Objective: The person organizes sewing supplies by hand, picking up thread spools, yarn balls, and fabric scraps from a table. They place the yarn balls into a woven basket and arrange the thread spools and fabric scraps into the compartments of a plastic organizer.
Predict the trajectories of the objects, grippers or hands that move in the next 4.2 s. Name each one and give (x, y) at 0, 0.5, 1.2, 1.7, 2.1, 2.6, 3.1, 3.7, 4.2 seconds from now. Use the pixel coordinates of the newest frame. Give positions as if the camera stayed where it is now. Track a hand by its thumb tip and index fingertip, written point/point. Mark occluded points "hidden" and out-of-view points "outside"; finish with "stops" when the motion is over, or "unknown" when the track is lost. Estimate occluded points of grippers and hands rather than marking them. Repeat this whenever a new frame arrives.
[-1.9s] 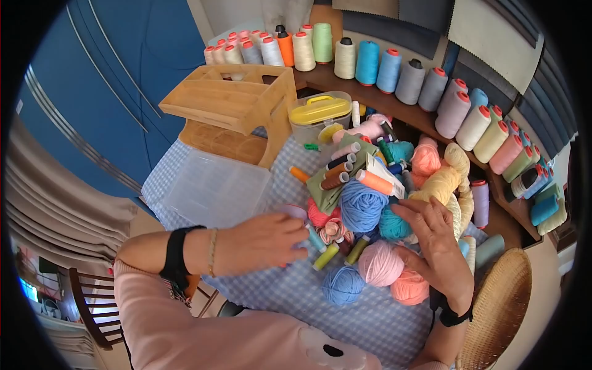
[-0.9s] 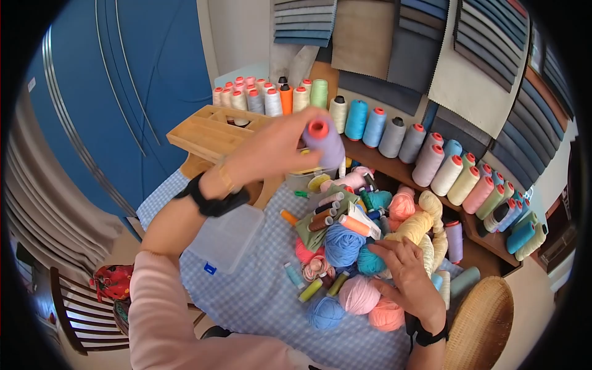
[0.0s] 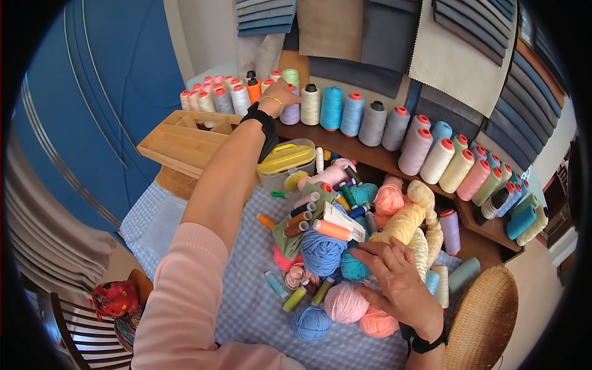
light blue thread cone: (432, 281) (432, 281) (432, 281) (432, 281) (429, 272) (427, 275) (434, 287) (348, 327) (324, 156)
left hand: (302, 103)/(282, 90) (292, 101)/(282, 84) (311, 270)/(332, 233) (276, 339)/(290, 324) (273, 342)/(285, 330) (259, 355)/(272, 342) (293, 350)/(313, 336) (330, 363)/(351, 305) (318, 184)/(301, 102)

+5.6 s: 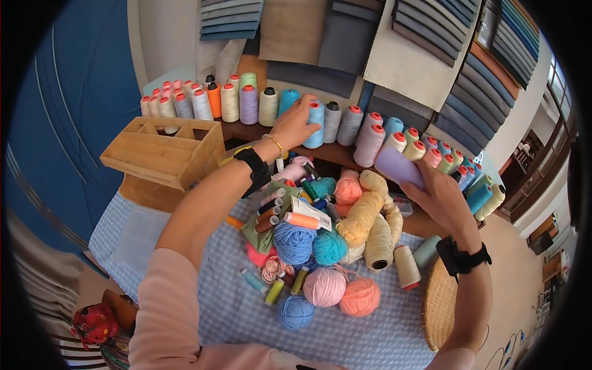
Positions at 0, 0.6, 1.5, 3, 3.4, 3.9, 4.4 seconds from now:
light blue thread cone: (314, 126) (319, 129) (329, 134) stops
lavender thread cone: (399, 167) (347, 141) stops
cream thread cone: (406, 266) (406, 266) (406, 266) (406, 266) (401, 268) (418, 239) (402, 209)
left hand: (318, 127)/(313, 99) (323, 131)/(319, 105) (334, 138)/(332, 109) (332, 140)/(323, 103) (322, 145)/(317, 114) (324, 140)/(313, 110) (380, 201)/(429, 195)
right hand: (405, 186)/(417, 174) (351, 144)/(357, 125) (368, 139)/(372, 115) (410, 265)/(415, 244) (395, 273)/(403, 248) (417, 245)/(424, 206) (412, 208)/(412, 170)

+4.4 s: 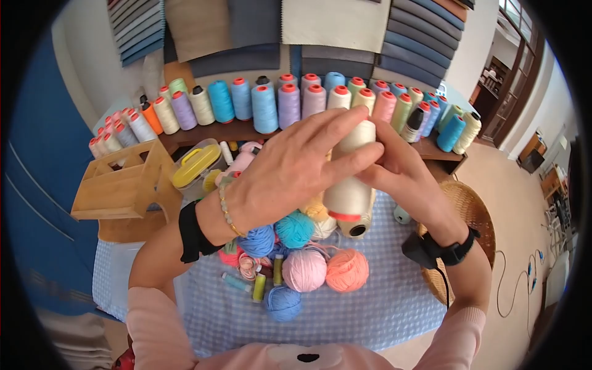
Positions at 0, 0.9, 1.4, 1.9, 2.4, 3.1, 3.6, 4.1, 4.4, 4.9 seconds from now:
cream thread cone: (351, 171) (221, 96) (235, 108) (225, 111) (240, 113) stops
pale teal thread cone: (402, 214) (421, 193) (391, 203) (391, 199) (380, 188) (373, 179) (320, 154) (204, 102) (208, 105) (222, 110)
left hand: (328, 168)/(380, 146) (233, 102)/(223, 85) (246, 115)/(236, 97) (223, 121)/(214, 103) (244, 117)/(234, 94) (251, 110)/(234, 88) (317, 198)/(310, 111) (217, 111)/(198, 82) (221, 107)/(196, 92) (233, 116)/(209, 98)
right hand: (360, 167)/(354, 122) (403, 218)/(397, 208) (400, 213)/(400, 196) (402, 213)/(396, 189) (389, 203)/(382, 173) (375, 195)/(374, 155) (318, 172)/(325, 128) (293, 152)/(291, 121) (294, 157)/(291, 128) (301, 138)/(296, 103)

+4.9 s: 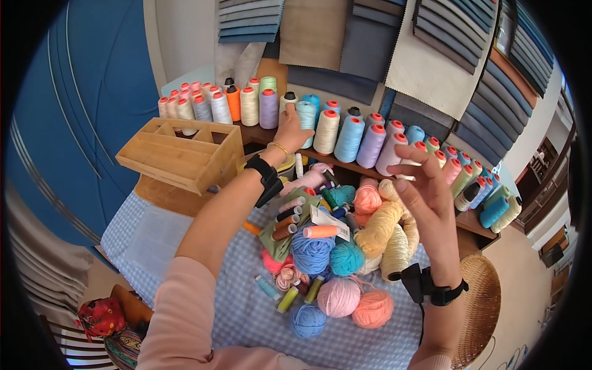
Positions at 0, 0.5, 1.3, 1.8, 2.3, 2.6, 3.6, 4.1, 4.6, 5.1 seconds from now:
grey thread cone: hidden hidden hidden hidden hidden hidden hidden (286, 207) (287, 210) (266, 157)
green folded fabric: (277, 240) (277, 240) (277, 240) (277, 240) (271, 221) (289, 229) (300, 220) stops
left hand: (312, 132)/(294, 107) (312, 135)/(290, 102) (289, 320)/(322, 291) (263, 320)/(273, 284) (285, 276)/(285, 228) (277, 211)/(281, 176) (290, 214)/(279, 189) (288, 222)/(278, 193) (281, 229)/(281, 188) (277, 164)/(256, 118)
right hand: (395, 184)/(398, 152) (431, 189)/(429, 176) (392, 282)/(405, 256) (332, 286)/(331, 247) (327, 294)/(324, 261) (326, 298)/(324, 268) (326, 301)/(327, 273) (298, 276)/(293, 241) (299, 251)/(287, 226) (299, 251)/(292, 230)

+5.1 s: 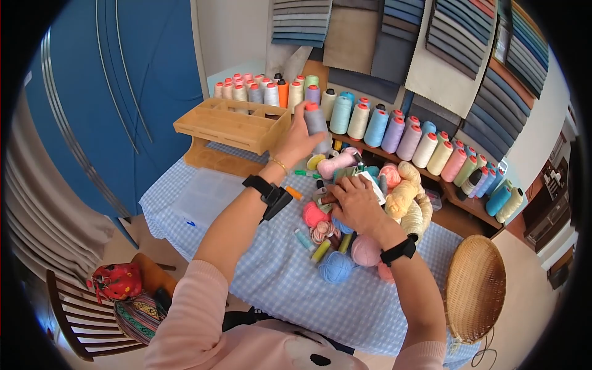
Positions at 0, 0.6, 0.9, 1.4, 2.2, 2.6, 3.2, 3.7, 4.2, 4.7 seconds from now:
grey thread cone: (317, 128) (321, 107) stops
yellow yarn skein: (401, 199) (401, 199) (401, 199) (401, 199) (403, 191) (399, 181) (396, 227) (391, 231) (389, 248) (389, 250)
cream twisted yarn hank: (417, 184) (417, 184) (417, 184) (417, 184) (419, 193) (443, 206) (435, 205) stops
green folded fabric: (340, 176) (339, 176) (345, 173) (356, 167) (356, 167) (356, 167) (356, 167) (341, 173) (340, 182) (341, 184)
large blue yarn skein: (341, 224) (341, 224) (341, 224) (341, 224) (341, 224) (341, 224) (341, 224) (349, 208) (349, 216) (346, 219)
left hand: (323, 136)/(310, 101) (325, 111)/(315, 89) (328, 116)/(321, 94) (345, 104)/(338, 74) (385, 213)/(404, 207) (383, 187)/(396, 178) (369, 250)/(383, 241) (369, 257)/(384, 245) (366, 269)/(395, 257) (370, 266)/(404, 257)

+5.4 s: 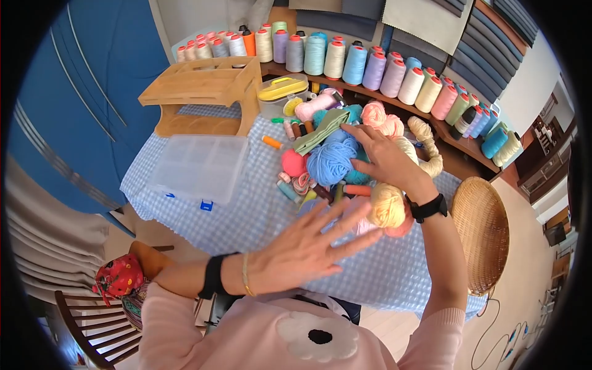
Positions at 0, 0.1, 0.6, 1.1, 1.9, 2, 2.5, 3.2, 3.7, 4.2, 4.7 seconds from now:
yellow yarn skein: (387, 205) (387, 205) (387, 205) (393, 194) (420, 190) (427, 189) (441, 194) (357, 222) (336, 180) (320, 182) (462, 206)
left hand: (335, 270)/(379, 229) (339, 289)/(382, 253) (331, 270)/(357, 231) (310, 259)/(329, 226) (310, 255)/(329, 223) (310, 254)/(330, 223) (311, 256)/(329, 222) (319, 234)/(332, 199) (303, 200)/(320, 180) (309, 219)/(303, 180) (336, 266)/(348, 213)
right hand: (354, 165)/(346, 127) (353, 164)/(345, 125) (361, 209)/(357, 171) (393, 224)/(387, 193) (430, 216)/(442, 196) (440, 217)/(451, 195) (458, 219)/(466, 201) (392, 208)/(386, 183) (347, 239)/(344, 216) (329, 245)/(340, 208) (426, 238)/(455, 206)

